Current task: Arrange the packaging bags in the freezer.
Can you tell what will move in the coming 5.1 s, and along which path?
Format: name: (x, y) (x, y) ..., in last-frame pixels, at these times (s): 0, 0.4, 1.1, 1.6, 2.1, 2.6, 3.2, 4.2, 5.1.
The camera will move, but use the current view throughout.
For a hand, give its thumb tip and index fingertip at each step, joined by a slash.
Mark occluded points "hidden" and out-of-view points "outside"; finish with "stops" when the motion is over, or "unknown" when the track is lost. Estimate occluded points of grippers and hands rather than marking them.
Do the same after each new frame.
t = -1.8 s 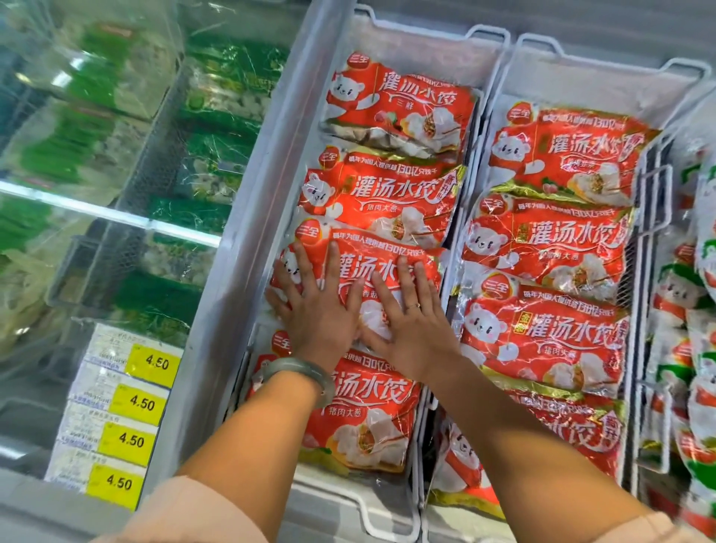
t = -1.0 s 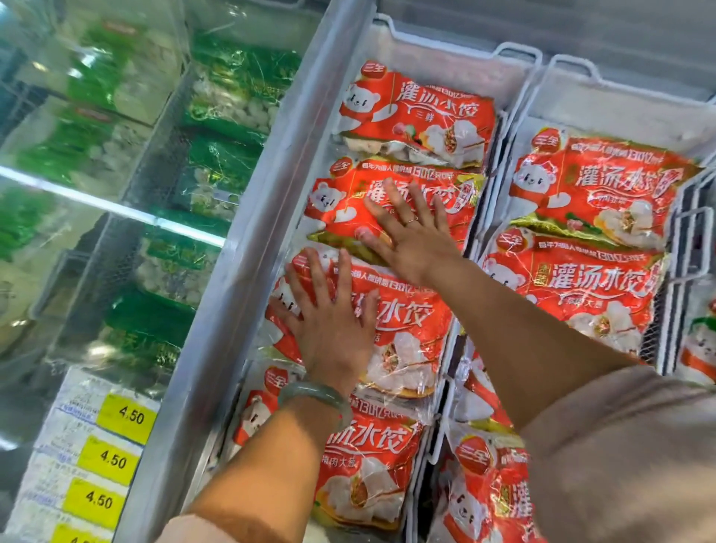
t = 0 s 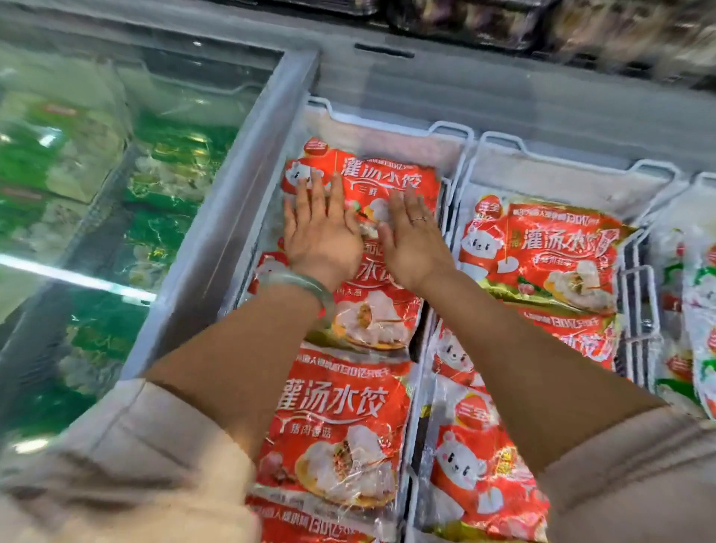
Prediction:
left hand: (347, 208)/(330, 170) (347, 210)/(332, 179) (501, 349)/(501, 303) (521, 383)/(514, 327) (519, 457)/(518, 394) outside/(536, 535) outside/(521, 525) (519, 500)/(510, 444) outside/(690, 397)
right hand: (382, 221)/(396, 189) (364, 236)/(368, 202) (527, 358)/(541, 327) (529, 360)/(555, 313) (527, 524)/(547, 488) outside outside (526, 491)/(539, 436) outside

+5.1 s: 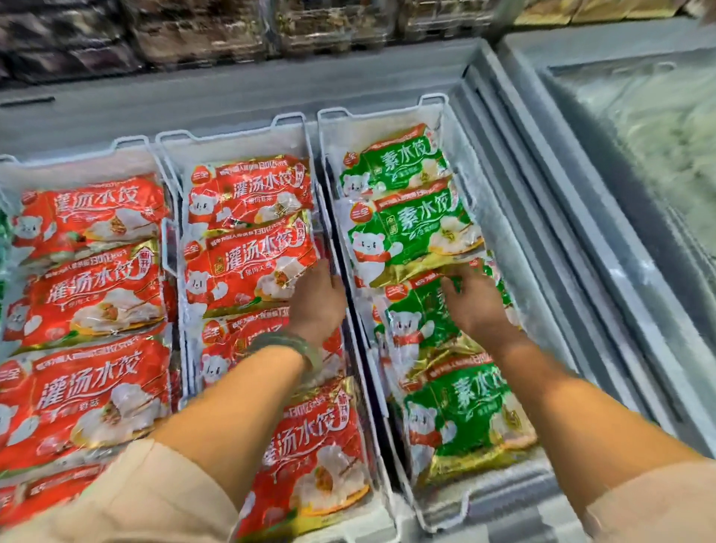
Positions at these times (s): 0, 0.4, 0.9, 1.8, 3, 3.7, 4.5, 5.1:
left hand: (337, 267)/(331, 255) (373, 191)/(361, 171) (391, 177)/(375, 149) (406, 213)/(385, 185) (440, 296)/(425, 259) (455, 346)/(438, 296) (462, 405)/(442, 354) (469, 436)/(460, 374)
right hand: (443, 273)/(450, 264) (421, 187)/(418, 169) (398, 173)/(399, 146) (420, 209)/(421, 181) (461, 280)/(473, 248) (438, 328)/(446, 283) (459, 393)/(512, 364) (457, 413)/(494, 364)

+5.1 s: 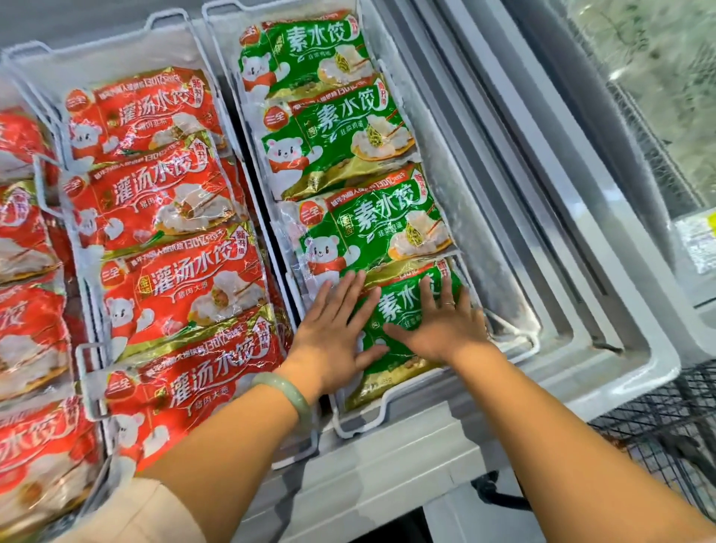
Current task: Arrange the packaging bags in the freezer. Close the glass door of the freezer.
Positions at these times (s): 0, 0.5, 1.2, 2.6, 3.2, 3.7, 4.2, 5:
sliding glass freezer door: hidden hidden outside hidden hidden outside outside (286, 148)
left hand: (392, 343)/(382, 282) (394, 372)/(393, 305) (57, 425)/(81, 406) outside outside (144, 340)/(186, 291) (371, 241)/(403, 197) (509, 199)/(542, 151)
right hand: (383, 324)/(426, 273) (395, 337)/(435, 294) (183, 368)/(215, 343) outside outside (159, 257)/(154, 207) (399, 178)/(416, 118) (539, 132)/(569, 114)

